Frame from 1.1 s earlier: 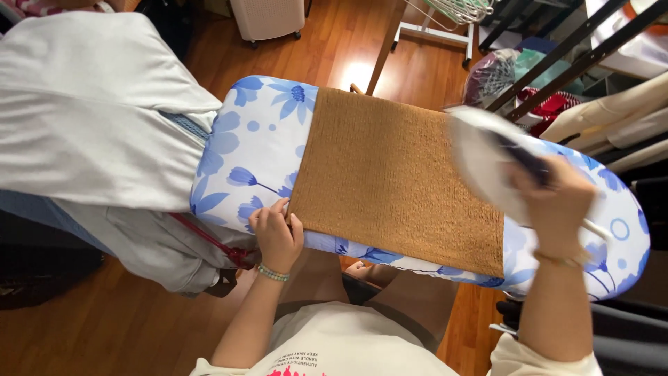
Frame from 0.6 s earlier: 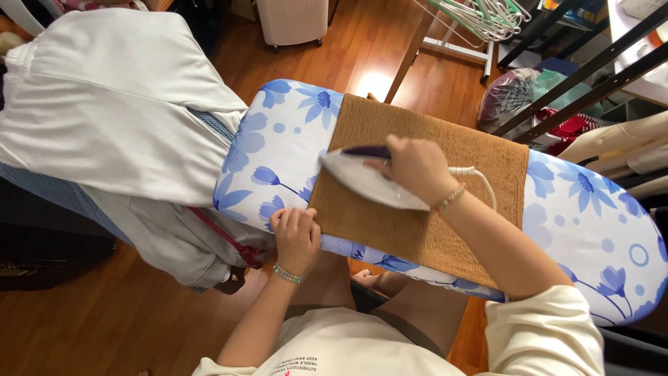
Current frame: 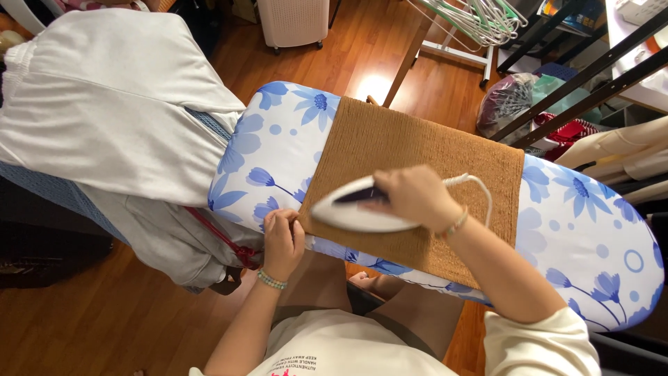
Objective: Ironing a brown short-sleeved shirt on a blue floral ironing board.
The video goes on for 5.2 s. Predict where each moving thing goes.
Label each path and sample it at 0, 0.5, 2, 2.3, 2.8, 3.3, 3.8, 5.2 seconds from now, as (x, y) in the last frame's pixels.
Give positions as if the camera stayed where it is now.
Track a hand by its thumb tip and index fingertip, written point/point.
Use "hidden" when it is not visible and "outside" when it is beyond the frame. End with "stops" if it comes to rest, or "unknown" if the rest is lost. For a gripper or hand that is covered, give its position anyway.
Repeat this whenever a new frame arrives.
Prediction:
white and purple steam iron: (367, 206) (369, 202) (462, 211) (451, 259) (508, 200) (490, 293) (646, 269) (635, 254)
left hand: (295, 221)/(297, 217) (297, 221)/(296, 211) (311, 208)/(308, 192) (309, 210)/(305, 194) (306, 210)/(304, 195) (305, 211)/(303, 199) stops
right hand: (365, 207)/(384, 189) (361, 206)/(385, 189) (458, 204)/(484, 199) (452, 263)/(477, 251) (503, 187)/(535, 191) (493, 300)/(533, 302) outside (555, 281)/(577, 280)

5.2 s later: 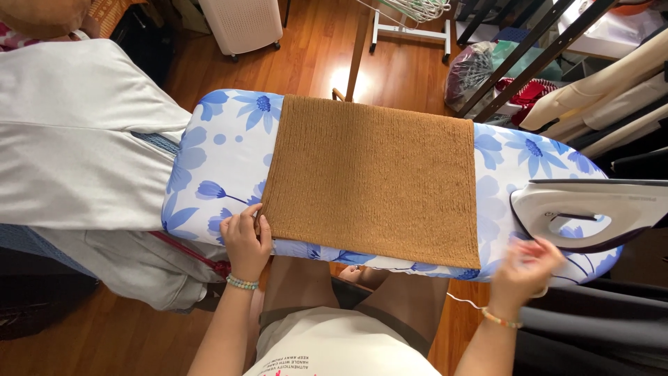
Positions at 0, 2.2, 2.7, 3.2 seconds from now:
brown short-sleeved knit shirt: (372, 181) hidden (361, 188) (354, 188)
right hand: (518, 245)/(537, 241) (390, 155)/(398, 150) (372, 130)/(384, 128) (367, 132)/(379, 129)

